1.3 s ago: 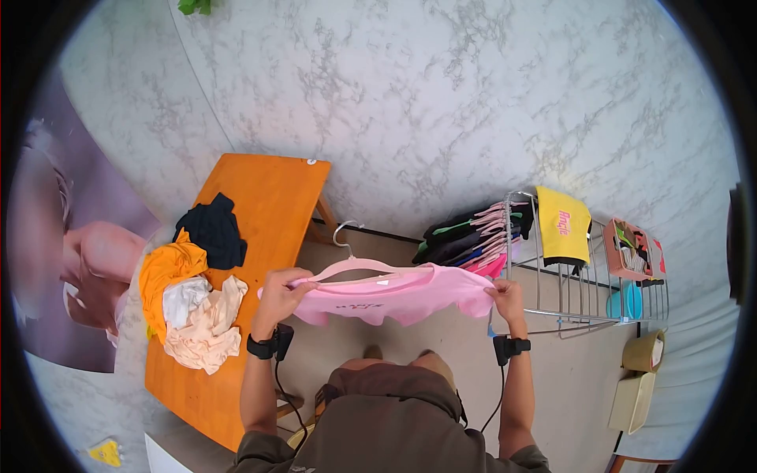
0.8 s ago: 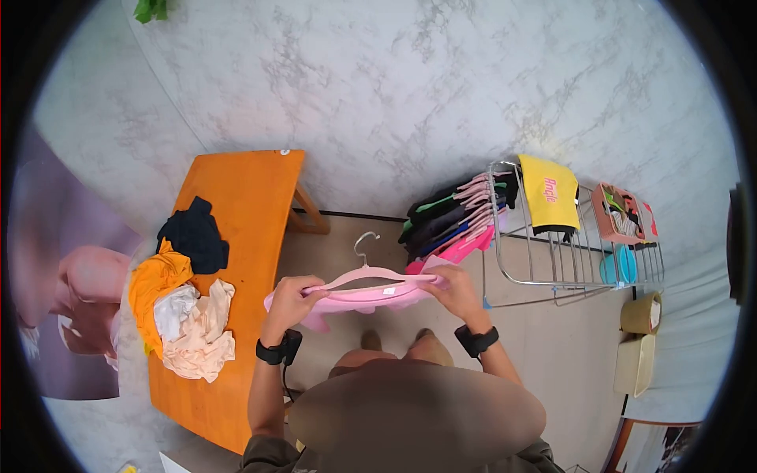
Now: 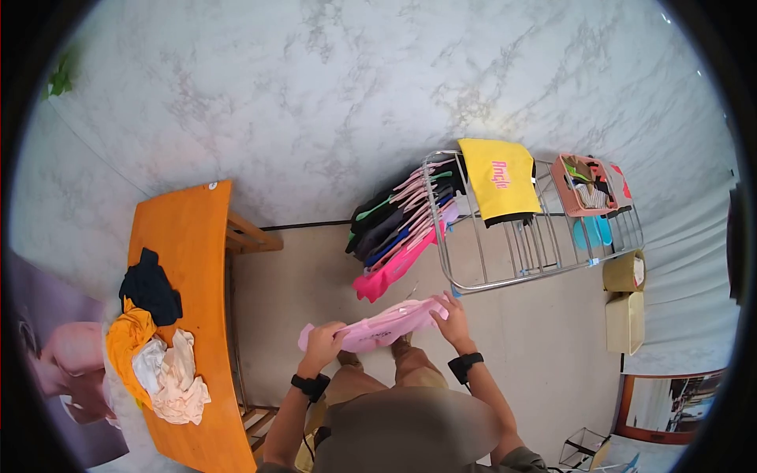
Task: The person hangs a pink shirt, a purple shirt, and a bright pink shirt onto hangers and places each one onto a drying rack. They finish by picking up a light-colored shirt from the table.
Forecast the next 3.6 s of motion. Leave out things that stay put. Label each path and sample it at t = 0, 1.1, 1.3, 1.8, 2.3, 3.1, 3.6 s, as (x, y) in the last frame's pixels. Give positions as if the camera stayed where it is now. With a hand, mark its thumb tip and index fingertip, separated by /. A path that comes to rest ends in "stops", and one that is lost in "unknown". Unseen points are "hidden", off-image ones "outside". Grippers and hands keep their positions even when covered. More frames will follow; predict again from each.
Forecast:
light pink T-shirt: (378, 328) (404, 268) (402, 264) (407, 256) (407, 256) hidden hidden
pink plastic hanger: (393, 310) (418, 242) (410, 239) hidden hidden hidden hidden
left hand: (346, 332)/(345, 328) (396, 258)/(393, 259) (386, 255)/(386, 254) (381, 262)/(380, 256) (300, 391)/(300, 390) (292, 439)/(292, 437) (220, 430)/(223, 435)
right hand: (432, 311)/(437, 298) (489, 317)/(485, 322) (487, 321)/(482, 325) (473, 321)/(471, 324) (413, 319)/(412, 313) (206, 376)/(181, 358) (182, 374)/(174, 371)

